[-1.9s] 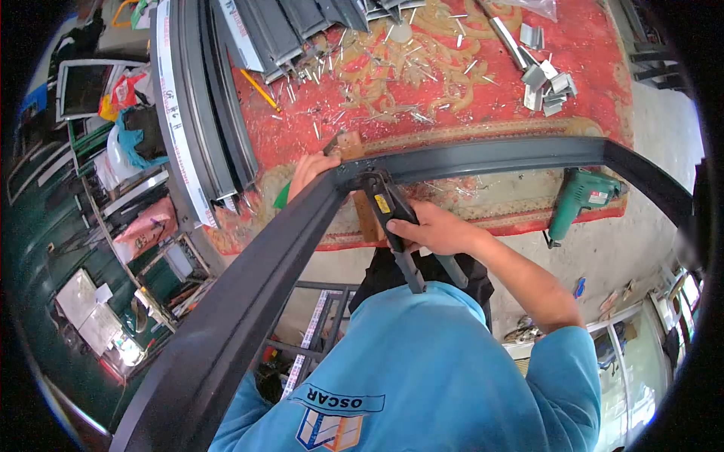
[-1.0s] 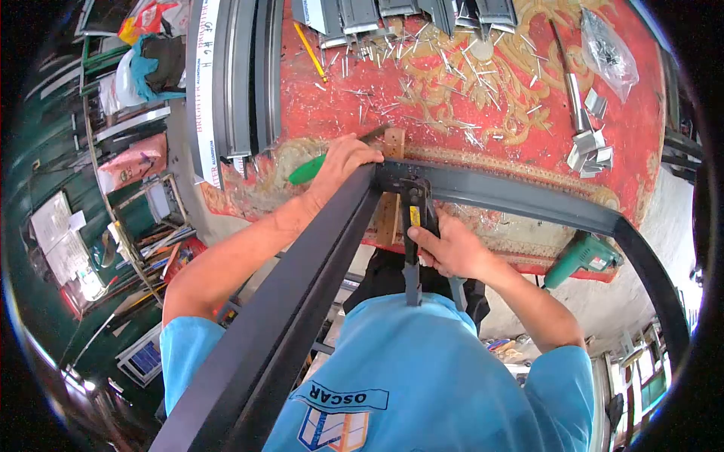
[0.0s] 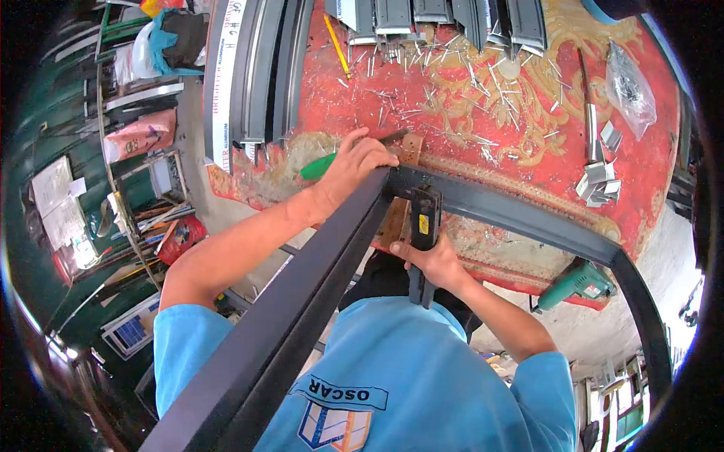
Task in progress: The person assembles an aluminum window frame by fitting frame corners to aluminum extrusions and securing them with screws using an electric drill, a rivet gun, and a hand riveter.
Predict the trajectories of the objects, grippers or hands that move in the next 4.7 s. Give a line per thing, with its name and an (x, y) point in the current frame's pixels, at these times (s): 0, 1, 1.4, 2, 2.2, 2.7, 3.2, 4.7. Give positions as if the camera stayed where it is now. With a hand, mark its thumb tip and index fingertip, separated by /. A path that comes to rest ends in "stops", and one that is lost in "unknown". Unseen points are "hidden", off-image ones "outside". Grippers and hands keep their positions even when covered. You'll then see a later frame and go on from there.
black hand riveter: (424, 229) (425, 231) (430, 234) (429, 233) (432, 224) (520, 162) (536, 224) (536, 224)
three-sided dark aluminum window frame: (509, 212) (514, 212) (515, 212) (516, 215) (514, 215) (515, 216) (533, 242) (518, 193)
left hand: (385, 178)/(395, 161) (381, 179)/(392, 161) (381, 177)/(392, 159) (382, 174)/(391, 159) (381, 174)/(391, 158) (392, 193)/(395, 164) (390, 199)/(392, 172) (339, 133)/(307, 85)
right hand: (394, 250)/(402, 245) (395, 243)/(405, 253) (435, 267)/(431, 264) (404, 249)/(408, 261) (405, 236)/(412, 247) (517, 184)/(535, 156) (507, 282)/(531, 258) unknown

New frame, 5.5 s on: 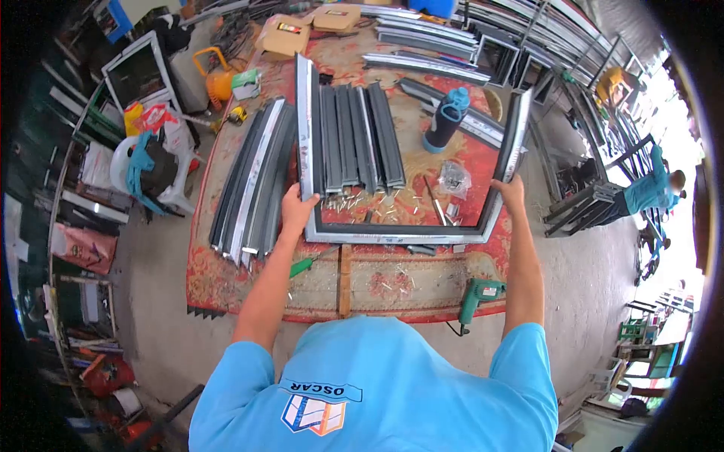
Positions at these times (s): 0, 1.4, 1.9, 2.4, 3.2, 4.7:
gray aluminum extrusion with white film: (255, 175) (255, 175) (255, 175) (255, 175) (253, 152) (411, 267)
left hand: (317, 196)/(309, 188) (305, 223)/(297, 213) (316, 178)/(306, 167) (292, 189)/(281, 172) (242, 201)/(236, 196) (313, 259)/(308, 250)
right hand: (492, 181)/(505, 176) (494, 219)/(504, 213) (476, 187)/(491, 183) (472, 189)/(485, 180) (469, 254)/(472, 245) (432, 266)/(427, 249)

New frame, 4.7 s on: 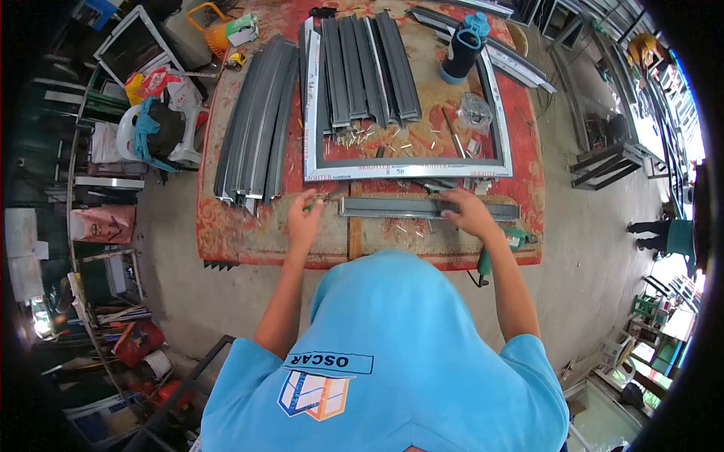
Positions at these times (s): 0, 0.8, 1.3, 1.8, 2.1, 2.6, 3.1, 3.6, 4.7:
three-sided dark aluminum window frame: (409, 169) (412, 176) (438, 141) (574, 129) (638, 137) hidden (385, 73) (424, 67) (427, 100)
left hand: (319, 201)/(313, 192) (306, 141)/(305, 140) (244, 113)/(255, 94) (299, 103)/(315, 102) (373, 126)/(405, 131) (294, 190)/(288, 177) (330, 210)/(320, 181) (330, 212)/(322, 192) (335, 213)/(328, 198)
right hand: (450, 209)/(444, 190) (518, 139)/(514, 142) (599, 150)/(591, 134) unknown

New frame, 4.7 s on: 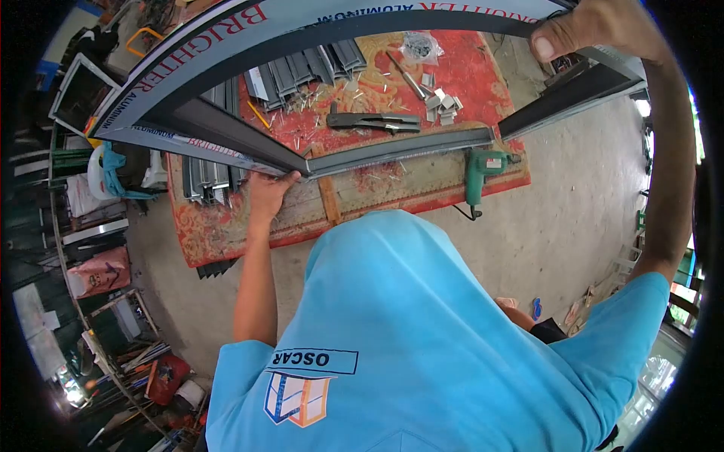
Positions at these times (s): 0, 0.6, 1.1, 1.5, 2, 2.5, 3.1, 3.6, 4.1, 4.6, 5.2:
three-sided dark aluminum window frame: (339, 20) (371, 24) (364, 27) (382, 39) (403, 32) (413, 56) (386, 22) (386, 113) (380, 127) (388, 182) (450, 181)
left hand: (296, 172)/(286, 160) (298, 171)/(290, 163) (303, 170)/(294, 159) (306, 172)/(297, 161) (309, 173)/(301, 160) (313, 175)/(303, 164) (312, 178)/(306, 160) (310, 180)/(307, 160) (310, 182)/(304, 161) (326, 179)/(325, 156) (316, 180)/(314, 155)
right hand: (515, 81)/outside (537, 74)/outside (535, 79)/(476, 5) (539, 78)/(496, 4) (516, 122)/(536, 121) (506, 129)/(516, 128) (404, 162)/(403, 139) (373, 169)/(370, 145) (371, 167)/(370, 142) (374, 174)/(374, 154) (348, 172)/(347, 151)

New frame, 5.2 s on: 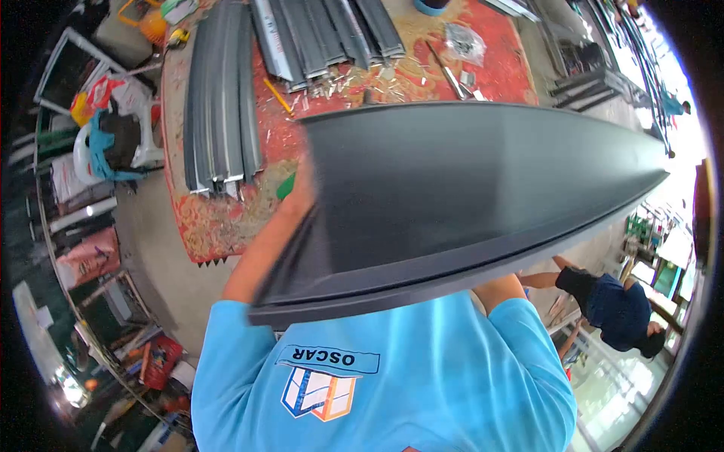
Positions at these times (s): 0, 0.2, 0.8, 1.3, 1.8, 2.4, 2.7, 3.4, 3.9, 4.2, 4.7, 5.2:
black hand riveter: (404, 114) (404, 114) (404, 114) (404, 114) (395, 136) (384, 164) (377, 179) (372, 190) (375, 203) (392, 214) (411, 230) (408, 243)
three-sided dark aluminum window frame: (486, 192) (548, 172) (542, 164) (541, 167) (490, 138) (437, 105) (435, 72) (408, 43) (480, 77) (481, 120) (402, 145) (405, 143)
gray aluminum extrusion with white film: hidden hidden hidden hidden hidden hidden (472, 159) (465, 169) (447, 174) (368, 197) (320, 211) (325, 203)
left hand: (346, 176)/(345, 148) (339, 179)/(337, 149) (316, 186)/(292, 156) (364, 169)/(350, 149) (348, 168)/(339, 156) (343, 169)/(327, 154) (373, 176)/(346, 148) (369, 171)/(342, 148) (369, 172)/(344, 149) (368, 180)/(338, 147) (354, 179)/(325, 155) (362, 184)/(329, 148)
right hand: (382, 170)/(380, 146) (363, 164)/(357, 140) (334, 167)/(326, 145) (345, 161)/(339, 136) (413, 150)/(417, 121) unknown

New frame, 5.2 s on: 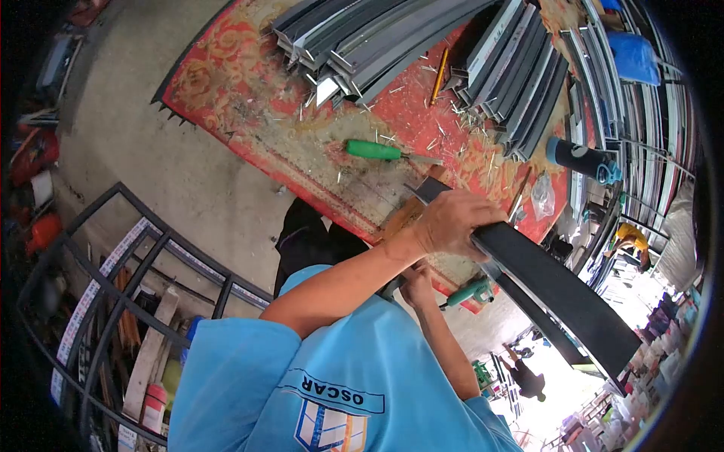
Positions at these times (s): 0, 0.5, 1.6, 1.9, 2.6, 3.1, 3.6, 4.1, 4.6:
black hand riveter: (394, 285) (396, 285) (408, 272) (403, 276) (401, 277) (400, 279) (455, 262) (498, 183) hidden
three-sided dark aluminum window frame: (566, 296) (565, 297) (568, 293) (568, 295) (569, 293) (569, 293) (568, 292) (571, 301) (532, 245)
left hand: (480, 256)/(502, 217) (481, 258)/(502, 216) (486, 245)/(501, 215) (485, 247)/(501, 216) (488, 246)/(501, 214) (489, 244)/(501, 216) (483, 249)/(500, 213) (488, 249)/(502, 217) (466, 223)/(463, 190)
right hand: (400, 262)/(402, 247) (405, 261)/(404, 246) (419, 252)/(418, 239) (417, 255)/(415, 245) (413, 257)/(412, 249) (407, 259)/(407, 251) (456, 254)/(460, 246) (491, 205)/(498, 196) (459, 229)/(469, 212)

